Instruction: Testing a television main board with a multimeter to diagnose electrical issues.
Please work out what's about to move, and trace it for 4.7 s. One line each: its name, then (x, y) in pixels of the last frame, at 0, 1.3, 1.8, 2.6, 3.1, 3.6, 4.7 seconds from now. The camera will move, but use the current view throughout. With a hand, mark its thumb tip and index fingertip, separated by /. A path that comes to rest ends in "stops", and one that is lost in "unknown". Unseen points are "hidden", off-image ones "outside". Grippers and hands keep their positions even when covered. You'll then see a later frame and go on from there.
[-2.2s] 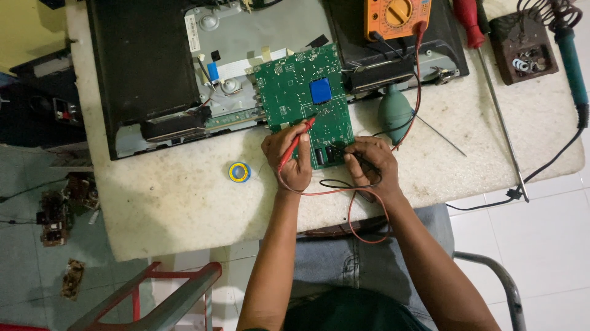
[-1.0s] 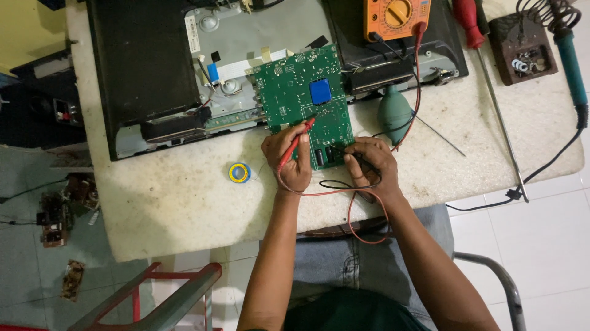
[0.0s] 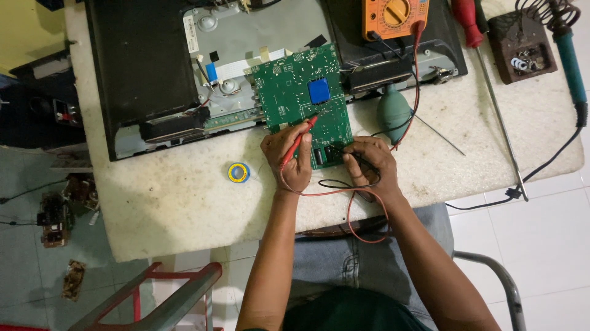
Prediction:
red multimeter probe: (298, 141) (298, 143) (289, 143) (263, 150) (264, 160) stops
black multimeter probe: (360, 160) (359, 160) (361, 160) (357, 148) stops
left hand: (309, 135)/(309, 125) (310, 136)/(310, 127) (297, 137)/(295, 125) (263, 140)/(265, 128) (266, 154)/(268, 140) stops
right hand: (346, 156)/(347, 151) (346, 157)/(347, 151) (348, 155)/(348, 148) (347, 148)/(352, 128) (345, 150)/(356, 131) stops

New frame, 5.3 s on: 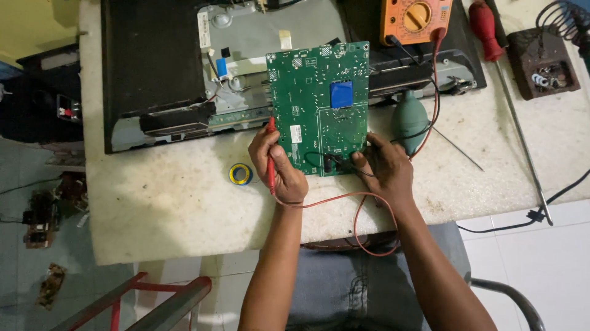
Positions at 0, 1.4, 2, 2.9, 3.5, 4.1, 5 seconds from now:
left hand: (274, 150)/(276, 135) (274, 149)/(276, 134) (290, 144)/(285, 136) stops

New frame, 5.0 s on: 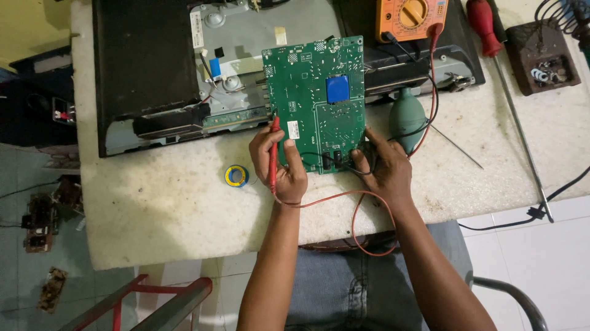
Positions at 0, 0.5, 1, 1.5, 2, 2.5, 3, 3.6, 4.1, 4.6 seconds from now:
left hand: (287, 140)/(282, 133) (287, 140)/(282, 134) (287, 141)/(282, 134) (280, 136)/(274, 129) (279, 135)/(275, 128) (279, 135)/(275, 128) (279, 135)/(275, 128) (274, 135)/(273, 129) stops

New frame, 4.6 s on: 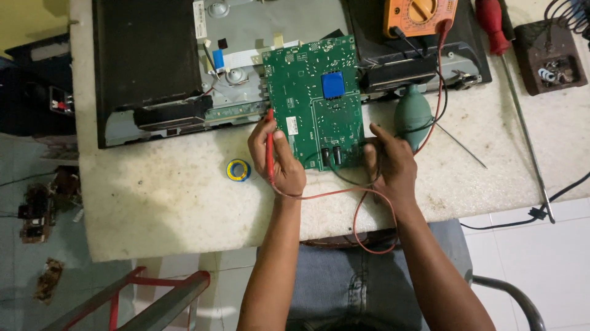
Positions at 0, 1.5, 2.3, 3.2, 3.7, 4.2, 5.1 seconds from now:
red multimeter probe: (269, 145) (278, 121) (276, 121) (301, 135) (300, 136) (299, 139) (295, 136)
black multimeter probe: (376, 150) (401, 143) (411, 179) (400, 175) stops
left hand: (275, 131)/(274, 122) (297, 105)/(288, 91) (293, 104)/(286, 90) (320, 125)/(319, 110) (320, 123)/(320, 110) (320, 125)/(322, 115) (313, 119)/(315, 110)
right hand: (368, 148)/(372, 127) (386, 128)/(391, 122) (392, 169)/(393, 167) (381, 166)/(383, 165) stops

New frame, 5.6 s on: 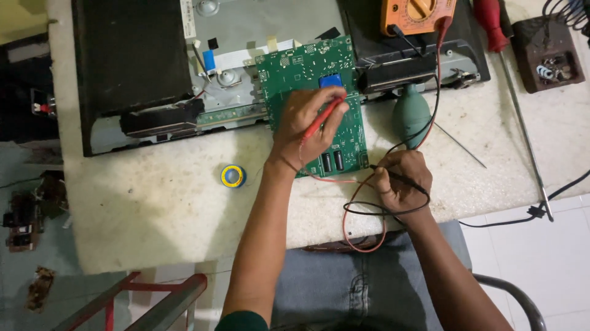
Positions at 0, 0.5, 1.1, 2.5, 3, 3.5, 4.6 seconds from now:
red multimeter probe: (322, 116) (317, 106) (313, 107) (314, 107) (229, 95) stops
left hand: (346, 107)/(350, 96) (341, 95)/(345, 87) (343, 95)/(346, 88) (340, 94)/(341, 90) (241, 67)/(241, 58) (246, 69)/(249, 66) (247, 72)/(250, 69)

